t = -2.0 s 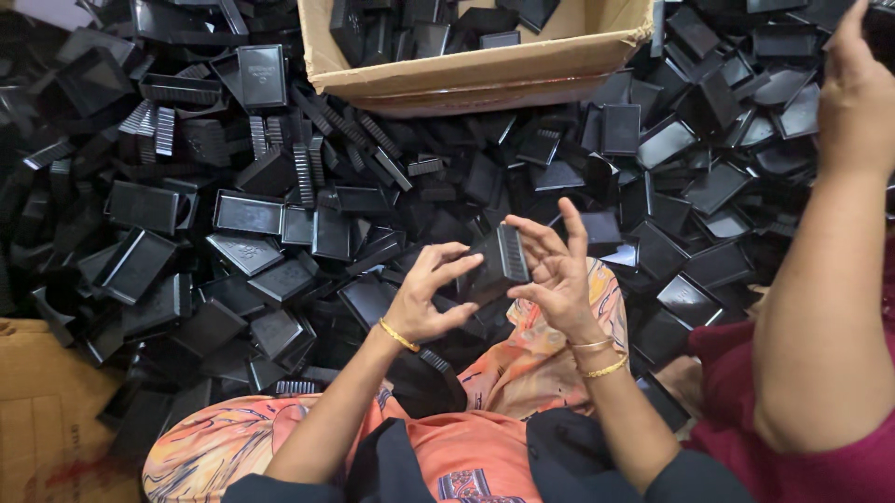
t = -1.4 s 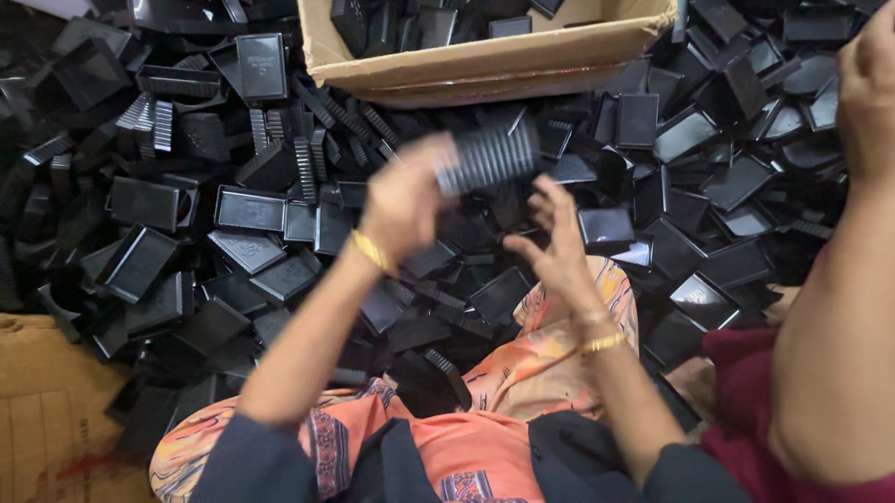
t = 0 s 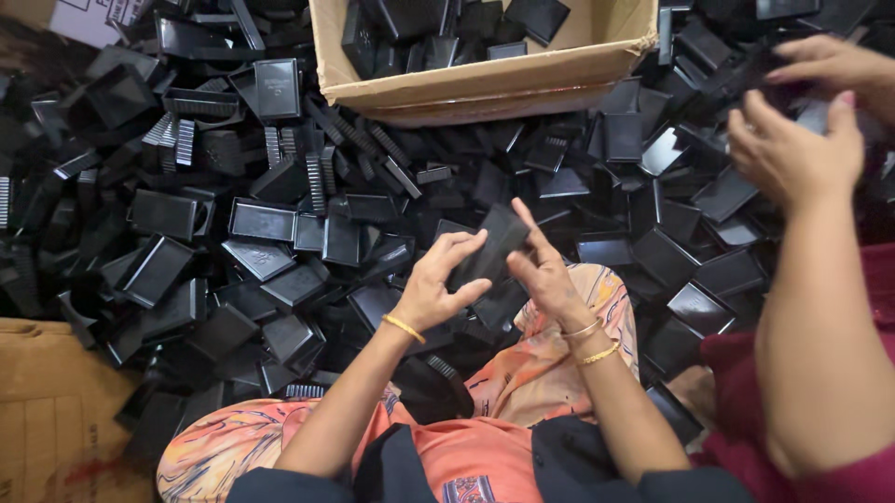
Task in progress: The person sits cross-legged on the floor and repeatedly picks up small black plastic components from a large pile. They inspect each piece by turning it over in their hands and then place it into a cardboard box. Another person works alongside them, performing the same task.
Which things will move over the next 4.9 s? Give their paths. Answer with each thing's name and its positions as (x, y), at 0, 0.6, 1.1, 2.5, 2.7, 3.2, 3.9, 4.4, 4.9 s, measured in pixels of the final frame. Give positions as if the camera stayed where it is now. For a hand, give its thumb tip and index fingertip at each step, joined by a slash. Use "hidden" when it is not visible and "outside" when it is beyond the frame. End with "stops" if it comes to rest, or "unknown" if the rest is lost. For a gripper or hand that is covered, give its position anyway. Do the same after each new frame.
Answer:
black plastic case: (491, 249) (489, 148) hidden hidden hidden hidden hidden hidden hidden
black plastic case: hidden hidden hidden (525, 267) (522, 268) (495, 147) hidden hidden hidden
black plastic case: hidden hidden hidden hidden hidden hidden hidden (399, 242) (464, 257)
left hand: (491, 292)/(485, 235) (444, 180)/(445, 144) (456, 247)/(468, 228) (525, 326)/(518, 256) (516, 295)/(509, 253) (457, 176)/(469, 155) (483, 233)/(489, 212) (405, 265)/(386, 226) (458, 284)/(438, 246)
right hand: (503, 258)/(516, 204) (500, 240)/(513, 204) (443, 333)/(426, 314) (572, 242)/(539, 225) (581, 233)/(538, 237) (577, 201)/(572, 191) (548, 214)/(552, 182) (477, 241)/(481, 224) (496, 234)/(528, 237)

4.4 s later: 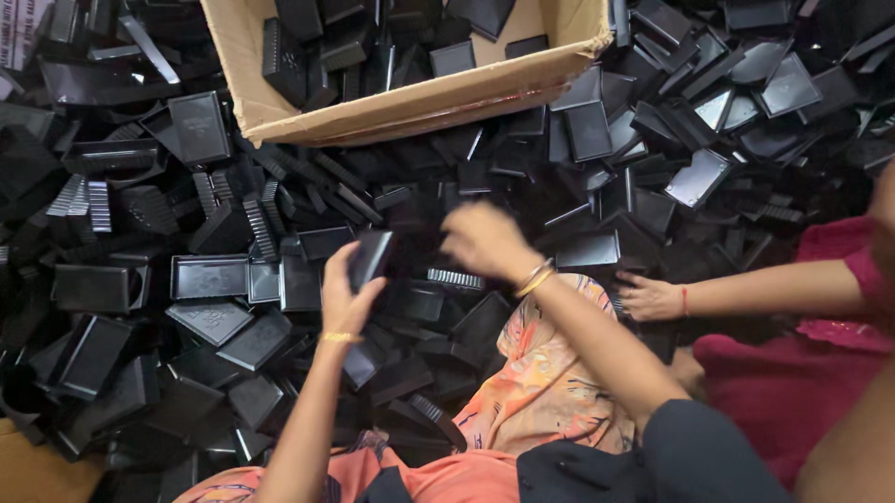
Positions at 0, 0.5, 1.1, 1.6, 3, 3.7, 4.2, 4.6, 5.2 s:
black plastic case: (371, 260) (440, 268) (453, 273) (456, 277) (378, 45) hidden hidden hidden hidden
black plastic case: hidden hidden hidden hidden hidden hidden (480, 243) (475, 264) (488, 267)
left hand: (380, 283)/(354, 245) (438, 299)/(411, 262) (470, 317)/(440, 267) (464, 309)/(448, 259) (387, 131)/(372, 91) (461, 223)/(456, 189) (483, 272)/(461, 260) (473, 315)/(454, 258) (482, 314)/(470, 269)
right hand: (453, 247)/(455, 228) (471, 238)/(504, 236) (477, 287)/(471, 254) (475, 276)/(466, 227) (515, 196)/(518, 185) (514, 258)/(512, 201) (512, 231)/(486, 220) (521, 259)/(506, 215) (532, 226)/(485, 224)

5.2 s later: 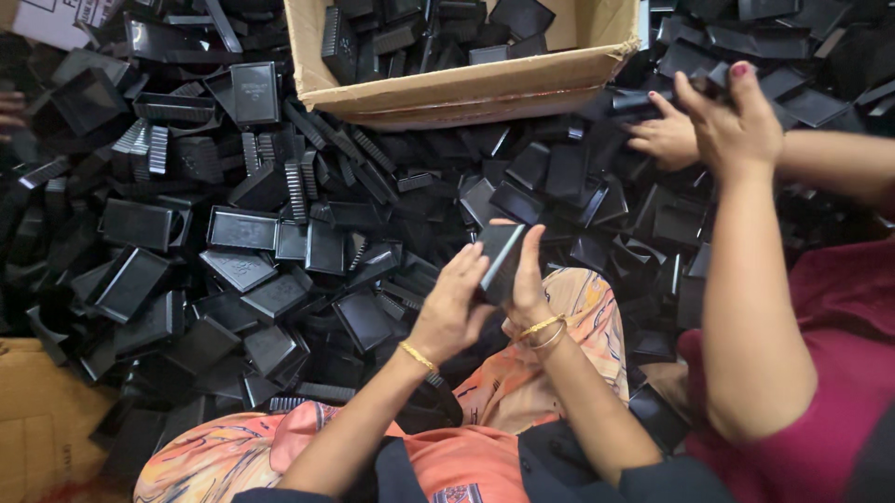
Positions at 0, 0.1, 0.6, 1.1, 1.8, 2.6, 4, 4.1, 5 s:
black plastic case: (517, 203) (517, 203) (512, 206) (527, 234) (522, 273) (488, 273) hidden hidden hidden
black plastic case: hidden hidden hidden hidden hidden hidden (436, 256) (434, 256) (381, 261)
left hand: (488, 304)/(483, 258) (480, 295)/(473, 258) (426, 87)/(421, 40) (443, 235)/(439, 203) (442, 239)/(431, 209) (480, 315)/(472, 261) (435, 290)/(425, 245) (440, 290)/(426, 245) (400, 285)/(370, 252)
right hand: (545, 229)/(500, 223) (549, 237)/(510, 240) (505, 218)/(520, 193) (518, 253)/(544, 219) (531, 284)/(540, 239) (512, 260)/(506, 224) (482, 281)/(482, 253) (482, 293)/(481, 259) (472, 247)/(455, 225)

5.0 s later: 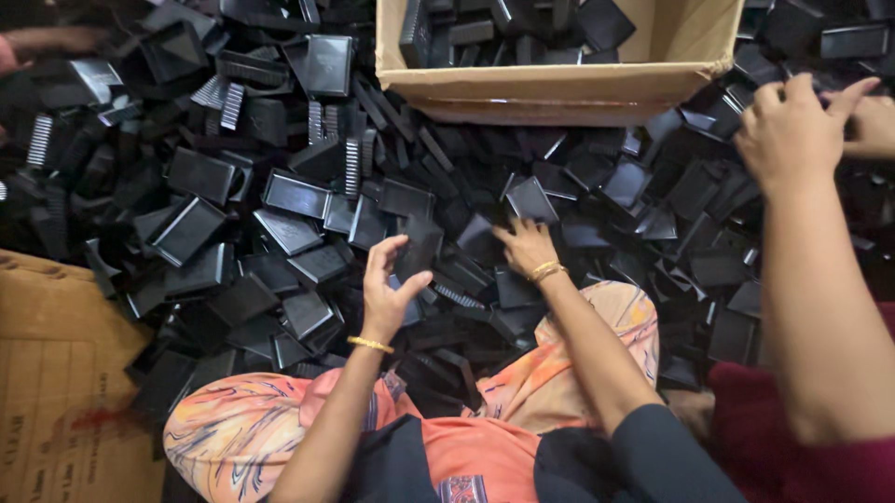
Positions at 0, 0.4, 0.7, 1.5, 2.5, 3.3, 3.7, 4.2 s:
black plastic case: (417, 249) (401, 254) (488, 264) (518, 282) hidden hidden hidden hidden
black plastic case: hidden hidden hidden hidden hidden (494, 244) (513, 262) (512, 278)
black plastic tray: (531, 203) (531, 203) (531, 203) (531, 203) (538, 198) (522, 279) hidden hidden
left hand: (432, 275)/(406, 239) (423, 279)/(397, 243) (501, 296)/(483, 256) (497, 317)/(491, 282) (458, 222)/(459, 187) (476, 237)/(495, 215) (516, 297)/(504, 256) (502, 321)/(504, 267)
right hand: (502, 249)/(489, 225) (508, 229)/(512, 211) (529, 251)/(500, 227) (578, 252)/(534, 266) (527, 222)/(547, 202) (558, 265)/(551, 250) (525, 277)/(536, 229) (518, 314)/(542, 218)

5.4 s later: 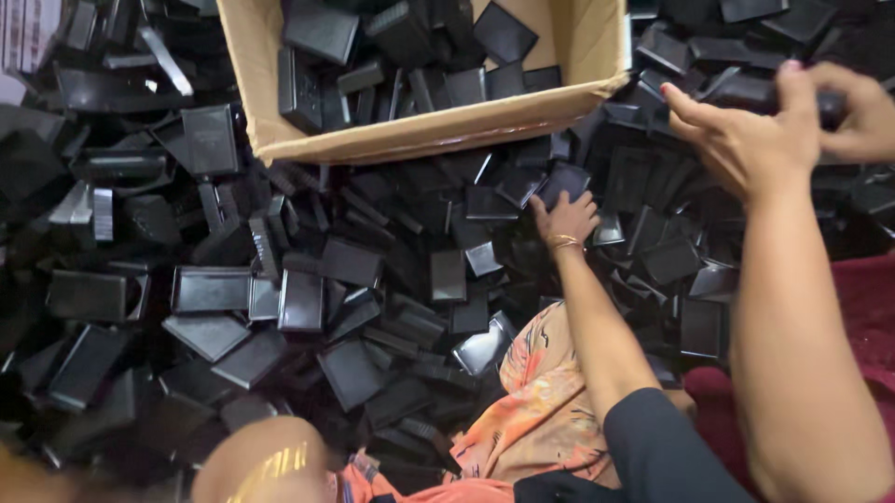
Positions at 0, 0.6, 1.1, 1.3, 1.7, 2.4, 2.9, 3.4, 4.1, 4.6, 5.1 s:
black plastic case: (564, 184) (565, 186) (453, 318) (459, 311) (458, 315) (460, 300) hidden hidden hidden hidden hidden
black plastic case: hidden hidden hidden hidden hidden hidden hidden (383, 252) (465, 293) (432, 136) hidden
left hand: outside (435, 203)/(430, 169) (433, 282)/(439, 266) (460, 305)/(449, 276) (475, 329)/(450, 292) (455, 334)/(446, 292) (409, 176)/(422, 140) (397, 275)/(386, 247) (462, 344)/(442, 294) (390, 181)/(388, 134) (472, 274)/(437, 251)
right hand: (529, 192)/(565, 190) (551, 213)/(578, 188) (486, 335)/(480, 264) (474, 325)/(471, 263) (482, 327)/(481, 254) (492, 292)/(483, 264) (475, 234)/(446, 192) (469, 256)/(460, 238) (494, 277)/(485, 237) (505, 233)/(522, 192) (538, 257)/(545, 223)

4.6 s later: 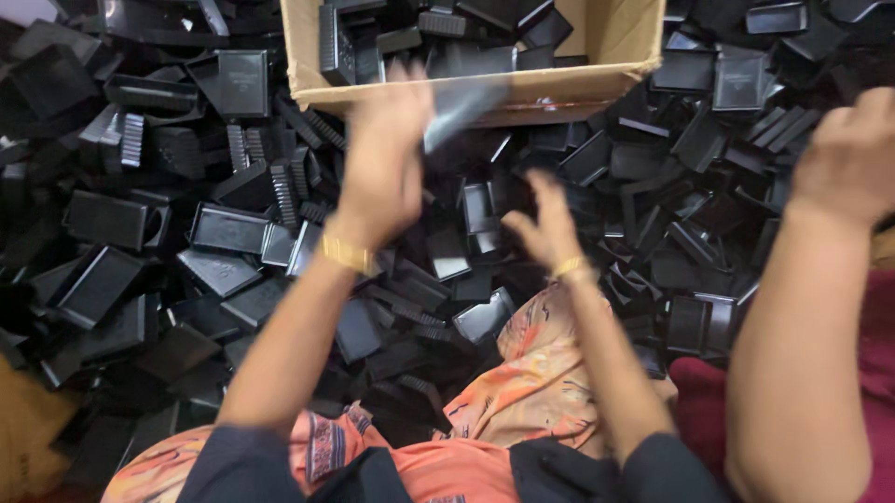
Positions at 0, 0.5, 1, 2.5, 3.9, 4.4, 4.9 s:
black plastic case: hidden (543, 221) (476, 264) hidden hidden hidden hidden
black plastic case: hidden hidden hidden hidden (474, 263) (464, 259) (517, 65)
left hand: (414, 149)/(421, 101) (473, 259)/(442, 232) (471, 303)/(472, 259) (456, 201)/(465, 174) (462, 311)/(470, 257) (447, 278)/(448, 247) (441, 177)/(453, 162)
right hand: (512, 220)/(533, 183) (540, 249)/(551, 216) (496, 292)/(507, 224) (531, 208)/(510, 166) (491, 275)/(507, 217) (482, 268)/(481, 243) (472, 281)/(455, 245)

